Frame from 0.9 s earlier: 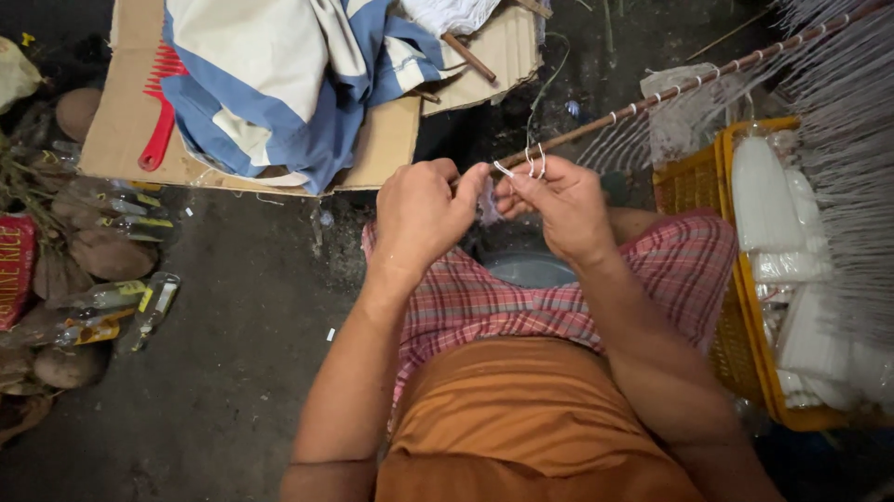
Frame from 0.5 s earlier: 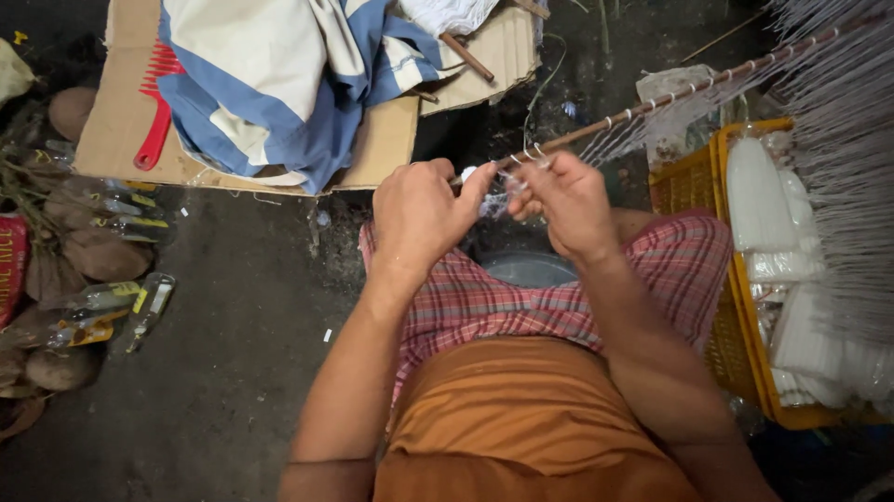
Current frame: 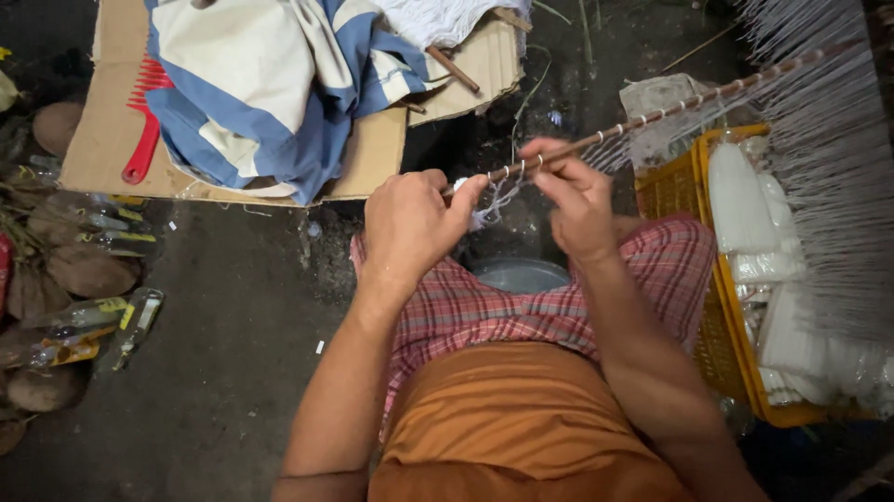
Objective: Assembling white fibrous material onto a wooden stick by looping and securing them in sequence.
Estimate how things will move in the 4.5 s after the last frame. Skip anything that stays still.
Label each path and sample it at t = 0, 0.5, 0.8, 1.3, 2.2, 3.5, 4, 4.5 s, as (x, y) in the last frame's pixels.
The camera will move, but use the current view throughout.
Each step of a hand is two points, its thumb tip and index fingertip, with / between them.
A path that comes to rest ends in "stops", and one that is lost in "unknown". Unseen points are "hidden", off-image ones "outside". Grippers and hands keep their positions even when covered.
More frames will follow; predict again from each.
wooden stick with hanging white strings: (643, 120) (655, 114) (656, 122) (655, 74) (613, 95) (621, 107) stops
left hand: (483, 184)/(444, 208) (483, 183)/(446, 208) (479, 181)/(444, 198) (469, 147)/(443, 169) (454, 183)/(466, 152) (463, 193)/(478, 178) (462, 197)/(484, 178) (461, 199)/(485, 179)
right hand: (538, 173)/(531, 176) (596, 169)/(593, 173) (600, 164)/(593, 168) (550, 202)/(547, 213) (512, 146)/(505, 147) (514, 182)/(508, 186) (517, 177)/(514, 181) (520, 171)/(518, 179)

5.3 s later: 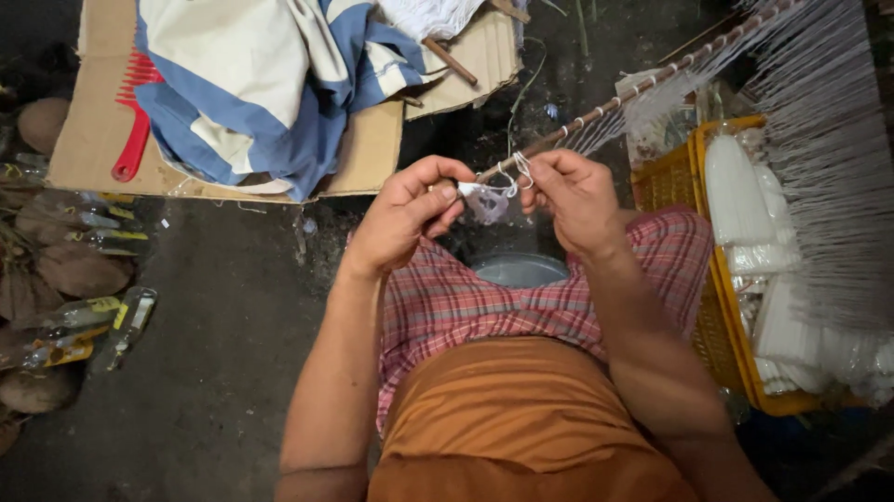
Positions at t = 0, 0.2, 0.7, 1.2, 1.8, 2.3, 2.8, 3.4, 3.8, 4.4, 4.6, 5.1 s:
wooden stick with hanging white strings: (626, 96) (629, 100) (631, 98) (640, 91) (622, 65) (622, 61) (633, 67) (667, 69) (692, 77) (707, 105) (725, 107) outside
small bunch of white strings: (483, 204) (478, 207) (481, 204) (468, 207) (482, 182) (493, 187) (502, 184) (510, 185) (528, 199) (560, 233) (580, 227) (485, 231)
left hand: (454, 193)/(471, 173) (455, 195)/(470, 178) (454, 195)/(470, 178) (451, 194)/(467, 176) (457, 165)/(474, 144) (467, 160)/(483, 137) (480, 166)/(496, 145) (494, 168)/(511, 149) (522, 179)/(533, 160) (583, 203)/(584, 201) (591, 210)/(586, 215) (461, 225)/(458, 230)
right hand: (538, 163)/(530, 163) (547, 156)/(538, 161) (528, 167)/(525, 170) (550, 152)/(546, 159) (514, 215)/(514, 212) (521, 239)/(526, 240) (530, 192)/(531, 146) (537, 185)/(541, 145) (561, 156)/(554, 160) (628, 156)/(617, 159) (669, 154)/(659, 161) outside

